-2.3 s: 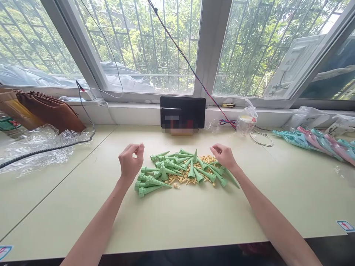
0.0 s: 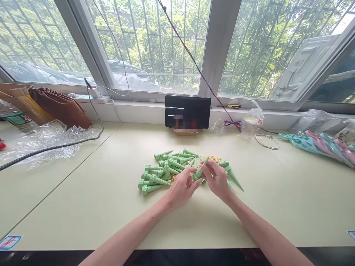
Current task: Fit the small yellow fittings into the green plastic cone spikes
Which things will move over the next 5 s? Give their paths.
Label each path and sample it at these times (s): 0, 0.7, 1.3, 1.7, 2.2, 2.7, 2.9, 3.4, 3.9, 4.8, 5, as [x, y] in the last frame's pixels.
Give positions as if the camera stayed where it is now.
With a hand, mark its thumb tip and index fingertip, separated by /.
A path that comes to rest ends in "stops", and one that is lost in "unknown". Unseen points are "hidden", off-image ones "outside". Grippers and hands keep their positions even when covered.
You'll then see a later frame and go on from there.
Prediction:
green plastic cone spike: [200, 171] [186, 158] [186, 158] [188, 158] [188, 159] [190, 159] [196, 166] [197, 168] [195, 166] [186, 160] [186, 160]
left hand: [200, 181]/[198, 173] [190, 166]/[189, 167] [189, 167]/[190, 167] [191, 167]/[190, 168] [192, 168]/[191, 170] [193, 169]/[191, 171] [198, 176]/[196, 178] [199, 178]/[197, 179] [196, 175]/[194, 176] [189, 170]/[187, 171] [188, 169]/[187, 171]
right hand: [203, 167]/[200, 167] [202, 167]/[199, 168] [197, 183]/[196, 185] [200, 183]/[200, 186] [200, 182]/[201, 187] [203, 181]/[205, 187] [203, 180]/[206, 187] [202, 177]/[205, 182] [198, 175]/[201, 178] [187, 182]/[188, 187] [189, 178]/[190, 183]

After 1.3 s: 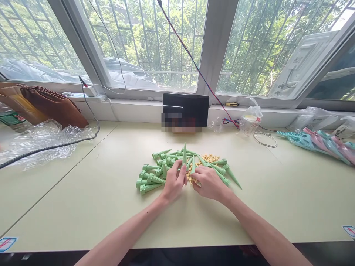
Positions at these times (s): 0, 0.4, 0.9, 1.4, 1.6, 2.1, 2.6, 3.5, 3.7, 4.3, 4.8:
green plastic cone spike: [185, 157] [186, 156] [186, 157] [188, 158] [195, 164] [196, 166] [193, 164] [184, 159] [185, 158] [188, 161] [191, 164]
left hand: [187, 165]/[188, 166] [189, 165]/[188, 167] [190, 166]/[189, 168] [191, 168]/[190, 169] [196, 175]/[195, 176] [197, 176]/[195, 177] [195, 173]/[192, 174] [187, 168]/[185, 169] [187, 168]/[185, 169] [188, 164]/[188, 172] [190, 166]/[193, 173]
right hand: [196, 181]/[194, 183] [199, 181]/[199, 184] [198, 180]/[200, 185] [202, 179]/[203, 186] [202, 178]/[205, 185] [200, 175]/[203, 180] [197, 173]/[199, 176] [185, 180]/[186, 186] [188, 177]/[189, 181] [197, 168]/[198, 173] [197, 167]/[195, 167]

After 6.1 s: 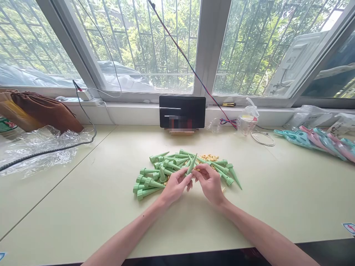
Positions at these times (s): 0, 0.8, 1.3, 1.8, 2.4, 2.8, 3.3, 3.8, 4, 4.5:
left hand: [194, 174]/[198, 172] [190, 169]/[194, 169] [190, 170]/[193, 168] [190, 171]/[192, 167] [190, 173]/[192, 167] [191, 174]/[191, 169] [191, 175]/[191, 171] [191, 175]/[192, 171] [190, 171]/[190, 167] [189, 170]/[187, 168]
right hand: [194, 171]/[195, 170] [194, 172]/[194, 171] [193, 174]/[193, 174] [192, 173]/[193, 175] [193, 173]/[194, 177] [193, 172]/[195, 180] [194, 172]/[196, 184] [195, 171]/[198, 184] [194, 171]/[194, 179] [191, 174]/[191, 174]

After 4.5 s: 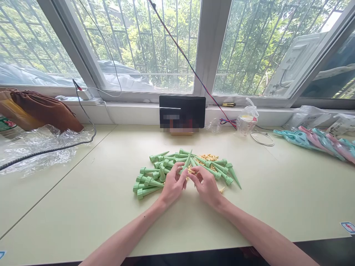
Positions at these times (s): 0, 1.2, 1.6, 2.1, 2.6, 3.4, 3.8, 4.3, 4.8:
left hand: [188, 170]/[187, 167] [191, 177]/[191, 171] [191, 175]/[193, 169] [191, 175]/[195, 168] [196, 180]/[195, 167] stops
right hand: [191, 174]/[190, 174] [193, 175]/[196, 183] [197, 173]/[198, 183] [198, 170]/[198, 182] [196, 170]/[198, 182] [193, 173]/[198, 184] [192, 172]/[195, 184] stops

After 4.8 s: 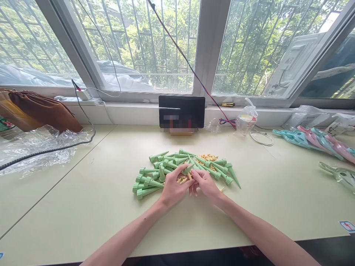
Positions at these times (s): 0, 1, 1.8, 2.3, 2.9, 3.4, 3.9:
small yellow fitting: [189, 176] [189, 173] [193, 169] [192, 171] [192, 173] [192, 174] [195, 177]
left hand: [193, 179]/[193, 166] [194, 177]/[189, 165] [187, 168]/[188, 165] [189, 171]/[189, 171] [189, 172]/[189, 171] [189, 173]/[189, 170] [190, 175]/[193, 172]
right hand: [191, 170]/[192, 182] [189, 171]/[187, 180] [193, 170]/[191, 172] [191, 172]/[192, 178] [193, 170]/[195, 178] [195, 168]/[197, 179] [194, 177]/[203, 183]

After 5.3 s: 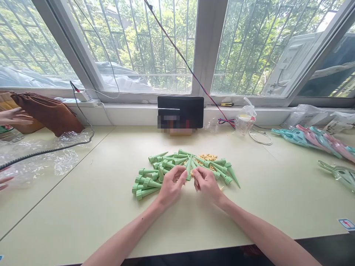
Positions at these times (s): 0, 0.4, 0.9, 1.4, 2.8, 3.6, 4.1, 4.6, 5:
green plastic cone spike: [189, 169] [191, 168] [194, 170] [190, 171] [192, 171] [189, 172] [189, 171] [191, 169] [194, 174]
left hand: [188, 173]/[188, 173] [190, 175]/[191, 172] [188, 174]/[193, 170] [186, 169]/[185, 165] [188, 176]/[193, 168] [187, 172]/[187, 179] [189, 177]/[189, 176] [190, 179]/[192, 173] [187, 177]/[195, 172]
right hand: [193, 169]/[195, 179] [192, 169]/[196, 179] [194, 174]/[198, 180] [197, 167]/[196, 176] [194, 174]/[202, 180] [196, 172]/[195, 181] [195, 170]/[196, 181] [194, 169]/[197, 180] [194, 170]/[195, 179]

